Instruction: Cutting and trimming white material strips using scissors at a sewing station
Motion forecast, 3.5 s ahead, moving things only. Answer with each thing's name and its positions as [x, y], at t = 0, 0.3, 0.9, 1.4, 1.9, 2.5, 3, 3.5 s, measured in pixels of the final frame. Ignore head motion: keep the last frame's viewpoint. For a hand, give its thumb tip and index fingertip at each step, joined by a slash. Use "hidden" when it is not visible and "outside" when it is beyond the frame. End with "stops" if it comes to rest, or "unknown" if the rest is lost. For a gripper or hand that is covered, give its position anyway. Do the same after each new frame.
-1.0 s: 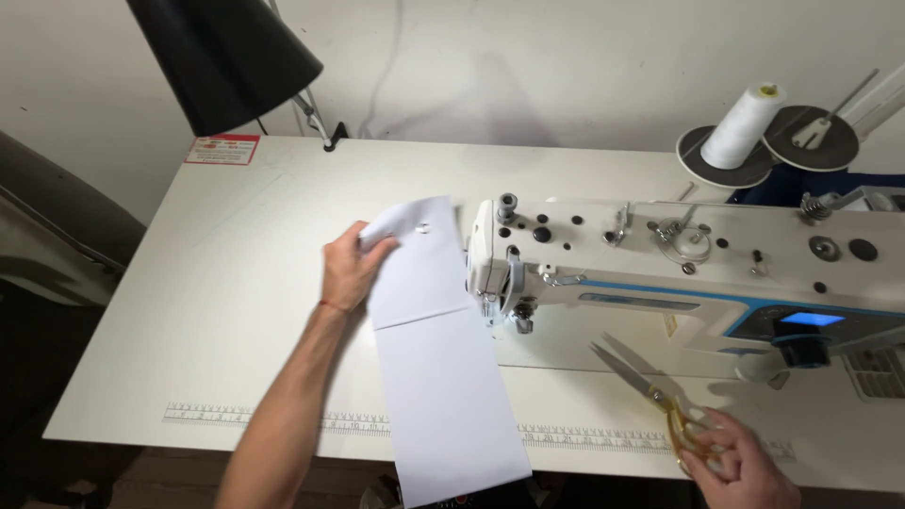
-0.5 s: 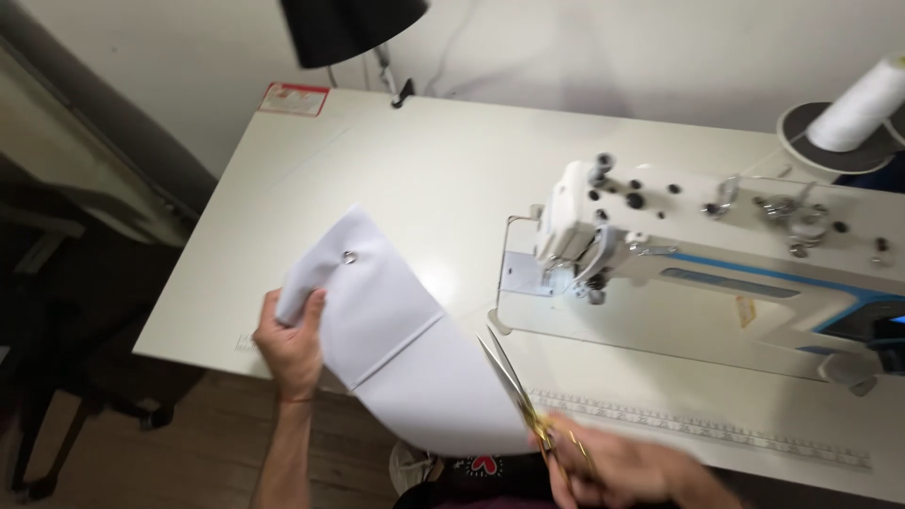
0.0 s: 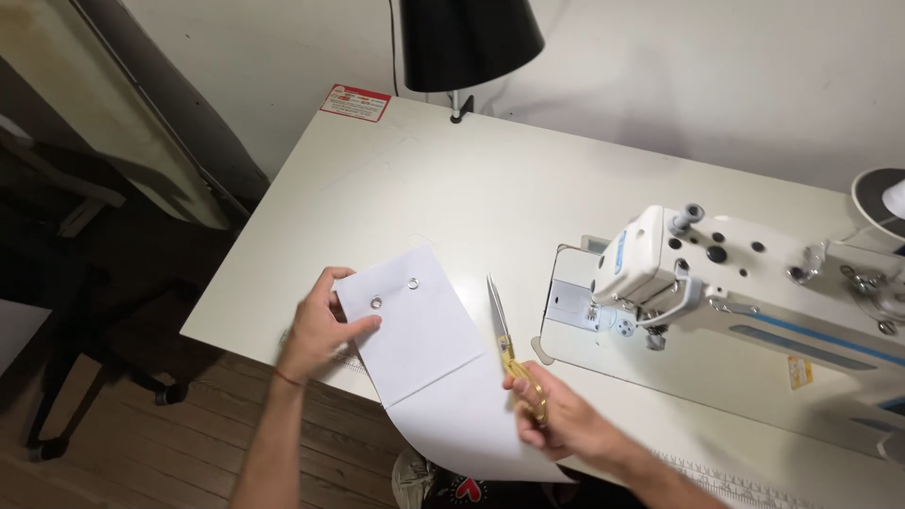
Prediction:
white fabric strip with eyelets: [431, 368] [425, 366] [421, 358] [406, 366] [405, 365] [405, 365] [423, 380] [332, 439]
gold-handled scissors: [509, 353] [460, 363] [461, 322] [432, 270] [428, 276] [451, 306] [633, 391] hidden
left hand: [376, 318]/[359, 285] [413, 276]/[412, 255] [449, 225]/[441, 218] [449, 225]/[438, 221] [398, 156]/[405, 139] [375, 213]/[352, 204] [378, 314]/[361, 305] [294, 414]/[291, 406]
right hand: [516, 377]/[506, 395] [470, 409]/[463, 403] [489, 335]/[450, 373] [461, 271]/[418, 298] [439, 303]/[413, 314] [450, 346]/[441, 344] [638, 445]/[648, 403] [520, 445]/[525, 398]

